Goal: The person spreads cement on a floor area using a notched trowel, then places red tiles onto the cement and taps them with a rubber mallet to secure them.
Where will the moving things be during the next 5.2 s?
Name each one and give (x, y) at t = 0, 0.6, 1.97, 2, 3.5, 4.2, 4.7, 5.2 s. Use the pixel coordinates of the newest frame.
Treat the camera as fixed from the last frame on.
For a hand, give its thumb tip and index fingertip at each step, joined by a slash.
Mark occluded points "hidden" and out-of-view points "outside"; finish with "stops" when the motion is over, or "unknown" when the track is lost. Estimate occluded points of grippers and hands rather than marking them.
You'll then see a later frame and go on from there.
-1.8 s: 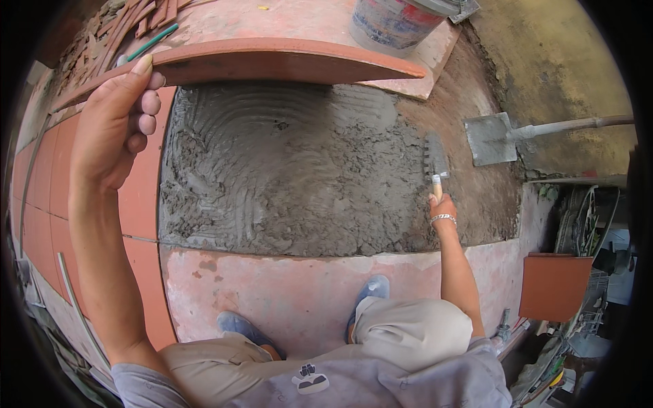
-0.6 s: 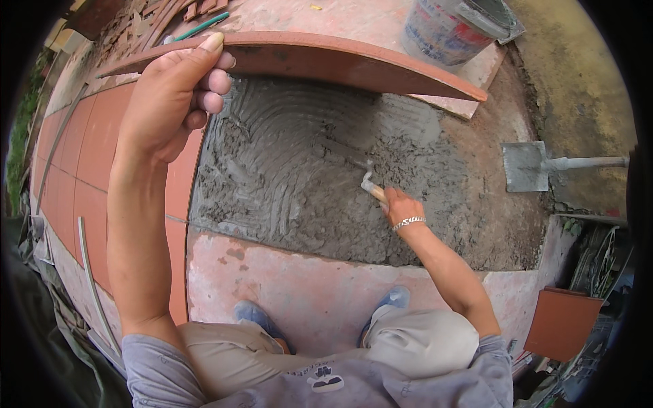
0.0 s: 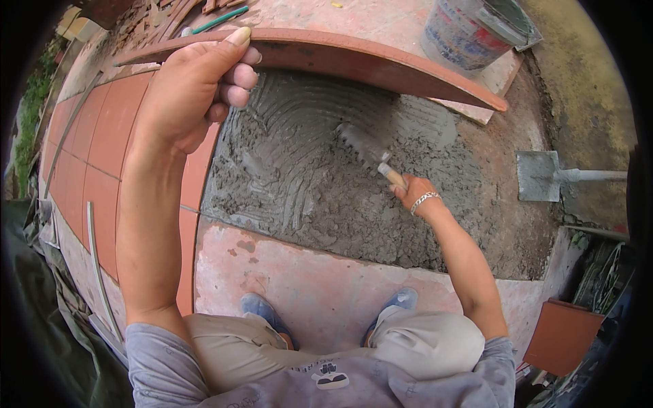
large red floor tile: hidden (350, 59) (309, 48) (310, 47) (321, 47) (285, 43) (283, 46) (304, 55)
notched trowel with wooden handle: (381, 163) (482, 192) (339, 131) (339, 131) (462, 181) (303, 115) (300, 136) (297, 157)
right hand: (395, 189)/(406, 185) (473, 210)/(480, 216) (355, 152)/(368, 148) (356, 148)/(368, 146) (459, 200)/(467, 204) (314, 133)/(326, 127) (306, 108)/(321, 118) (310, 170)/(321, 174)

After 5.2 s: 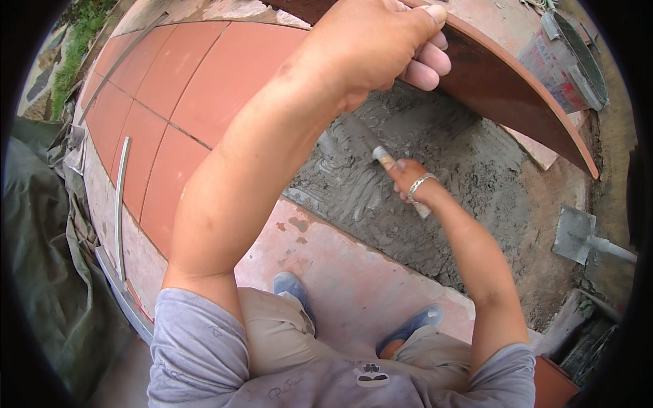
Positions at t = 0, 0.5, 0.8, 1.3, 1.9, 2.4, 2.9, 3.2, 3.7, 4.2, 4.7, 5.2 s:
large red floor tile: (474, 69) (470, 68) (470, 70) (482, 80) (384, 131) (368, 152) (371, 151) (372, 149) (371, 151) (373, 158) (375, 157) (379, 147)
notched trowel with wooden handle: (377, 149) (332, 185) (341, 169) (371, 170) (511, 289) (503, 293) (500, 291) (498, 294) (489, 295) stops
left hand: (444, 9)/(442, 46) (445, 13)/(441, 51) (444, 14)/(441, 52) (436, 11)/(436, 44) (361, 151)/(365, 181) (343, 215)/(344, 228) (343, 215)/(344, 228) (341, 216)/(343, 229) (308, 203)/(301, 197) (325, 226)/(334, 180) (323, 227)/(329, 187) (357, 168)/(353, 133)
right hand: (388, 166)/(394, 173) (344, 201)/(358, 196) (348, 186)/(358, 193) (394, 199)/(403, 188) (494, 307)/(498, 305) (489, 306)/(490, 308) (487, 304)/(487, 308) (485, 306)/(484, 312) (495, 286)/(506, 272) (428, 234)/(442, 237) (426, 238)/(438, 242) (414, 192)/(445, 176)

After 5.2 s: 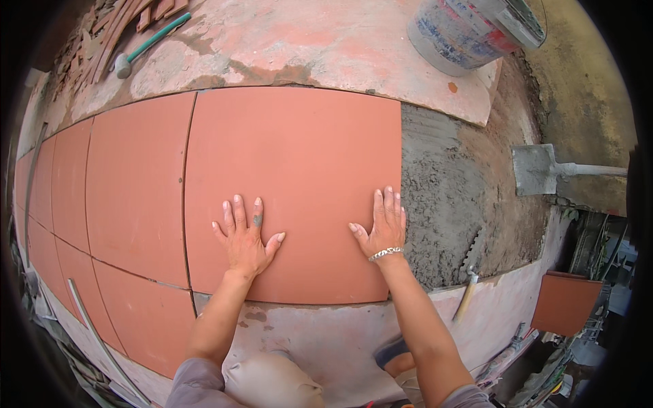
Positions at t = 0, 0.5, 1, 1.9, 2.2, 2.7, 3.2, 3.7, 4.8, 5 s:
rubber mallet with green handle: (149, 43) (149, 43) (149, 43) (149, 43) (149, 43) (150, 48) (172, 68) (297, 171) (398, 222) (392, 229)
right hand: (352, 229)/(379, 197) (349, 218)/(380, 184) (338, 178)/(366, 147) (305, 119)/(324, 71) (306, 123)/(326, 75) (303, 123)/(327, 78) (299, 117)/(321, 71) (320, 228)/(309, 221) (391, 259)/(394, 264) (390, 266)/(394, 271)

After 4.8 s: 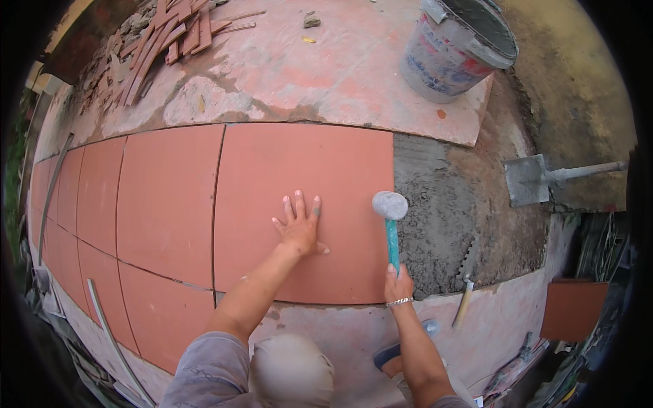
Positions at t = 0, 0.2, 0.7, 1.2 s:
rubber mallet with green handle: (392, 233) (387, 239) (388, 242) (385, 248)
left hand: (327, 253)/(316, 199) (328, 252)/(318, 198) (301, 265)/(278, 241) (297, 271)/(275, 247)
right hand: (388, 265)/(393, 271) (388, 272)/(393, 278) (400, 269)/(400, 275) (400, 274)/(400, 280)

